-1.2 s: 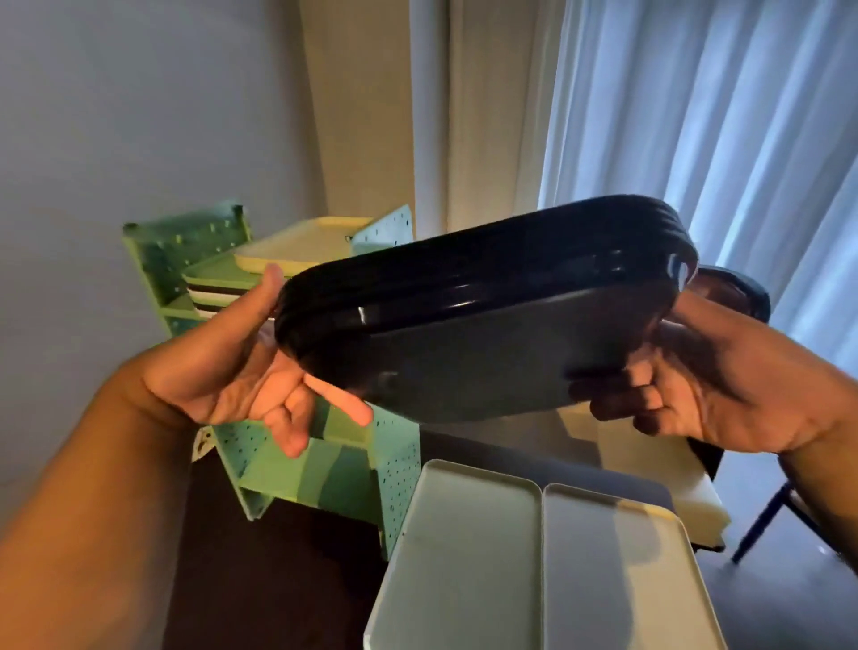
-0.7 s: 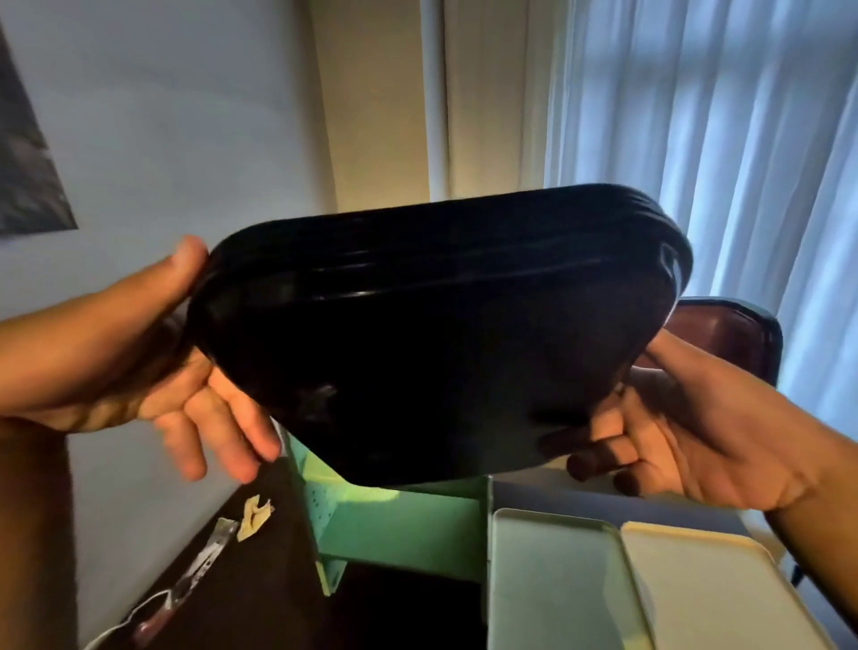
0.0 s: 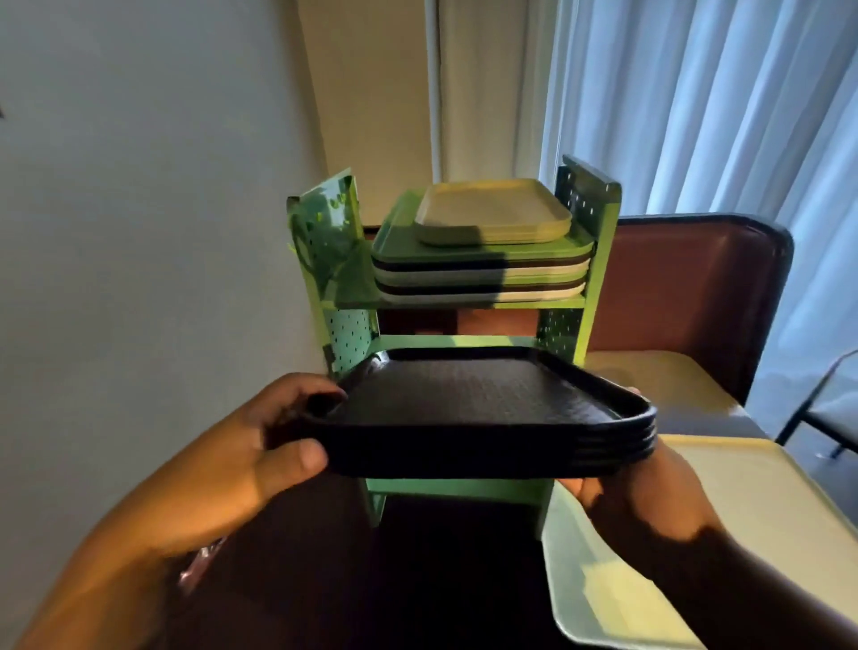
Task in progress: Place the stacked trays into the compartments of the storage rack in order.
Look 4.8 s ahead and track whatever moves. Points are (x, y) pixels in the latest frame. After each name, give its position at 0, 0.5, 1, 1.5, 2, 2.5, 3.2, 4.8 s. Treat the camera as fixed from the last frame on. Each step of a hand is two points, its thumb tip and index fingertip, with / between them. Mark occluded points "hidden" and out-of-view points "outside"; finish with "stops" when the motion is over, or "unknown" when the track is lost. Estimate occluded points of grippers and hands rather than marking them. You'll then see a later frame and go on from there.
stack of black trays: (476, 406) (455, 388) (465, 369) stops
beige tray: (764, 523) (764, 523) (764, 523) (764, 523) (789, 541) (783, 491) (616, 517) (606, 442)
pale green tray: (610, 583) (610, 583) (610, 583) (610, 583) (610, 583) (610, 583) (610, 583) (623, 492)
left hand: (325, 450)/(350, 401) (378, 469)/(363, 434) (433, 472)/(425, 477) (699, 581)/(668, 551) (772, 608)/(734, 601) (693, 546)/(667, 554) (564, 605)/(564, 591) (521, 444)/(545, 502)
right hand: (596, 414)/(574, 401) (539, 438)/(519, 472) (562, 427)/(540, 460) (813, 554)/(840, 559) outside outside (716, 574)/(705, 553) (744, 436)/(728, 488)

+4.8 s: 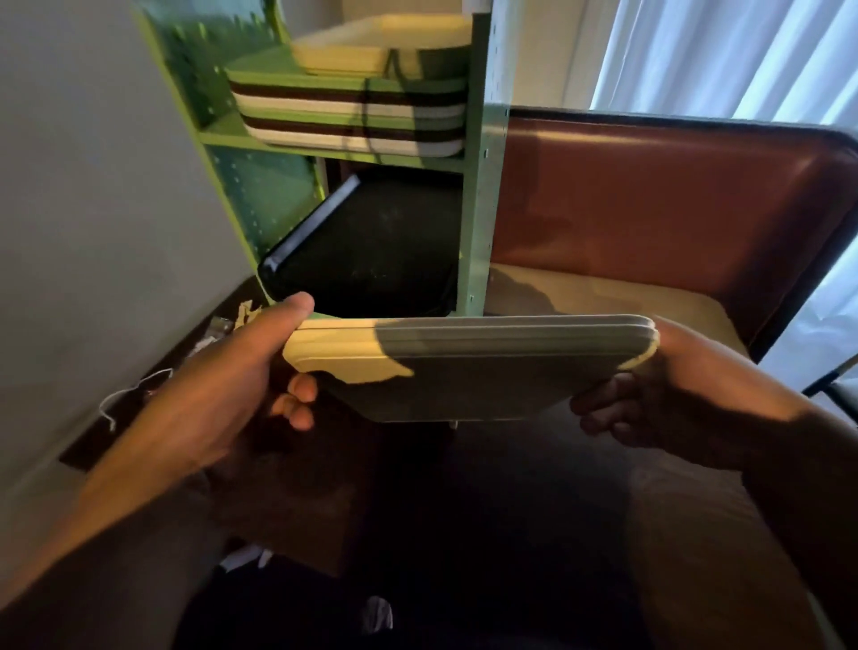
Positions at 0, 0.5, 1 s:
beige tray: (469, 326) (329, 262) (326, 358)
pale green tray: (469, 375) (363, 323) (346, 422)
left hand: (309, 290)/(328, 352) (26, 174)/(107, 308) (230, 362)/(238, 346)

